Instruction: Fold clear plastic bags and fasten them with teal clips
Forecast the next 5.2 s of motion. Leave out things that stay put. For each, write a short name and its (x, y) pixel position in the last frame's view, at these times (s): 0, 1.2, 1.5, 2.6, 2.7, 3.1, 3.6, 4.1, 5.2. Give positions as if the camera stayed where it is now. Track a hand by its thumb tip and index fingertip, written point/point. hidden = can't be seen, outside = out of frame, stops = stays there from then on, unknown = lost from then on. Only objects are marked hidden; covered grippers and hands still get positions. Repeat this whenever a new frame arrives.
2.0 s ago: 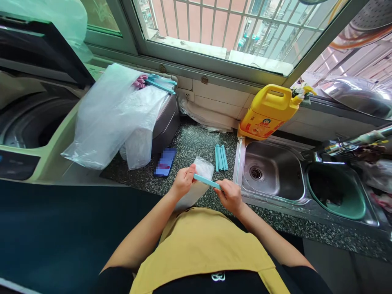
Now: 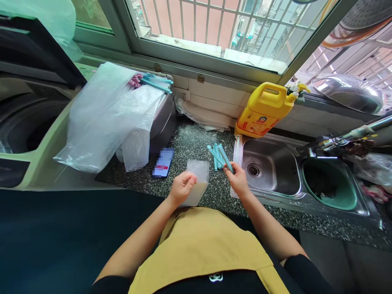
folded clear plastic bag: (196, 182) (207, 184) (201, 183) (207, 184) (206, 184) (201, 184) (199, 185) (202, 187) (199, 192)
teal sealing clip: (225, 158) (222, 157) (222, 158) (214, 179) (213, 180) (206, 175) (206, 171) (206, 171) (208, 177)
left hand: (197, 176)/(195, 186) (206, 184)/(207, 189) (199, 181)/(201, 182) (210, 171)/(206, 177) (209, 171)/(208, 175) (203, 169)/(199, 168) (202, 173)/(198, 175) (204, 176)/(201, 175) (192, 177)/(191, 172)
right hand: (222, 169)/(221, 170) (219, 167)/(219, 165) (225, 168)/(221, 167) (223, 183)/(225, 180) (223, 184)/(225, 182) (220, 180)/(216, 174) (219, 178)/(216, 177) (220, 176)/(218, 177) (223, 182)/(222, 184)

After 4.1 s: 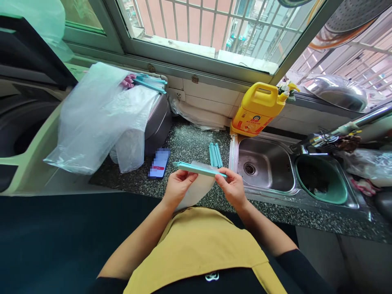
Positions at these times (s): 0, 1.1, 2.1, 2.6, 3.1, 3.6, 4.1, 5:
folded clear plastic bag: (198, 185) (194, 190) (195, 191) (198, 179) (189, 177) (180, 182) (178, 172) (163, 180)
teal sealing clip: (201, 170) (203, 175) (200, 176) (199, 150) (192, 142) (183, 147) (176, 137) (166, 148)
left hand: (199, 175)/(197, 174) (187, 175)/(186, 171) (202, 184)/(201, 175) (189, 195)/(186, 207) (173, 219)/(171, 219) (193, 151)/(187, 152) (182, 139)/(177, 137) (174, 149)/(167, 149)
right hand: (215, 174)/(213, 175) (219, 180)/(217, 181) (211, 178)/(208, 181) (212, 153)/(211, 156) (202, 147)/(202, 151) (194, 155)/(197, 152) (183, 183)/(182, 187) (193, 188)/(189, 188)

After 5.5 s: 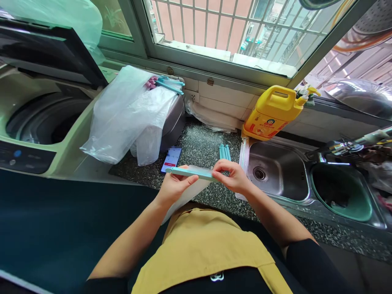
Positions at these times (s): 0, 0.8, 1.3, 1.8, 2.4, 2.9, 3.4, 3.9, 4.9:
folded clear plastic bag: (190, 191) (192, 174) (156, 165) (133, 132) (129, 123) (122, 115) stops
teal sealing clip: (191, 173) (191, 159) (173, 91) (163, 77) (149, 69) (165, 74) stops
left hand: (200, 177)/(192, 178) (191, 177)/(191, 182) (142, 169)/(146, 171) (104, 121)/(114, 126) (100, 115)/(100, 117) (118, 121)/(117, 104) (188, 163)/(188, 160) (216, 133)/(219, 131) (222, 130)/(226, 127)
right hand: (209, 174)/(211, 177) (199, 163)/(202, 165) (188, 106)/(188, 100) (179, 86)/(179, 86) (161, 73)/(163, 71) (214, 101)/(213, 101) (225, 127)/(225, 125) (229, 125)/(227, 126) (232, 132)/(232, 131)

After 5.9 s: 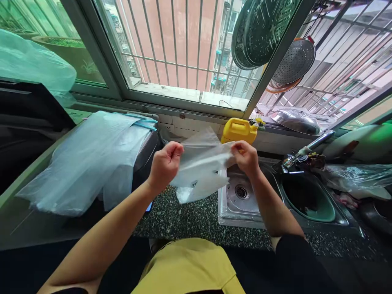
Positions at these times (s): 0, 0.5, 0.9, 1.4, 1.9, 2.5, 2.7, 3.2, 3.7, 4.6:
large clear plastic bag: (202, 163) (150, 165) (131, 210) outside (133, 250) (132, 265) (148, 239) (145, 235) (120, 269) (138, 287)
small clear plastic bag: (189, 193) (189, 193) (194, 207) (187, 188) (188, 154) (186, 162) stops
left hand: (181, 148)/(182, 155) (101, 154)/(108, 161) unknown
right hand: (230, 146)/(229, 149) (207, 174)/(206, 164) (201, 204)/(200, 202) (203, 193)/(202, 196) (202, 145)/(203, 142) (172, 221)/(173, 226) (180, 209)/(182, 215) (187, 232)/(189, 227) (183, 239)/(188, 241) (175, 266)/(170, 262)

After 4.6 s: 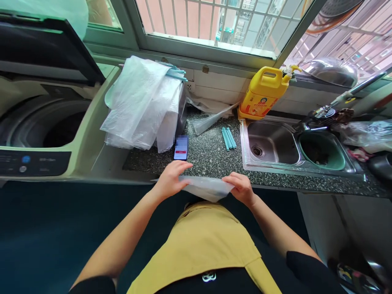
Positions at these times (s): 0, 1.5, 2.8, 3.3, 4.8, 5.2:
large clear plastic bag: (207, 188) (190, 200) (211, 191) (218, 190) (209, 190) (208, 179)
left hand: (189, 180)/(188, 173) (179, 180)/(188, 180) (191, 187)/(188, 179) (206, 183)/(205, 182) (204, 175)/(205, 181) (196, 177)/(196, 182)
right hand: (226, 182)/(220, 181) (189, 186)/(180, 192) (233, 170)/(240, 178) (238, 175)/(245, 182) (208, 171)/(207, 172) (221, 154)/(222, 161)

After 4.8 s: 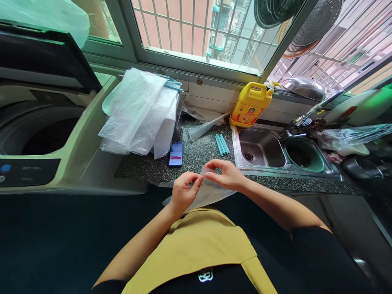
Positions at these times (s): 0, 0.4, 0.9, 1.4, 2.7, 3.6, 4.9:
large clear plastic bag: (207, 191) (205, 181) (208, 179) (210, 180) (199, 166) (176, 186) (151, 200)
left hand: (202, 177)/(202, 183) (194, 180)/(193, 186) (180, 188)/(181, 195) (181, 162)/(180, 162) (183, 157)/(184, 160) (168, 167)/(168, 170) (133, 184)/(140, 183)
right hand: (205, 173)/(204, 174) (217, 157)/(218, 163) (232, 145)/(230, 150) (229, 153)/(226, 157) (210, 149)/(210, 152) (193, 197)/(190, 190) (187, 200)/(183, 196)

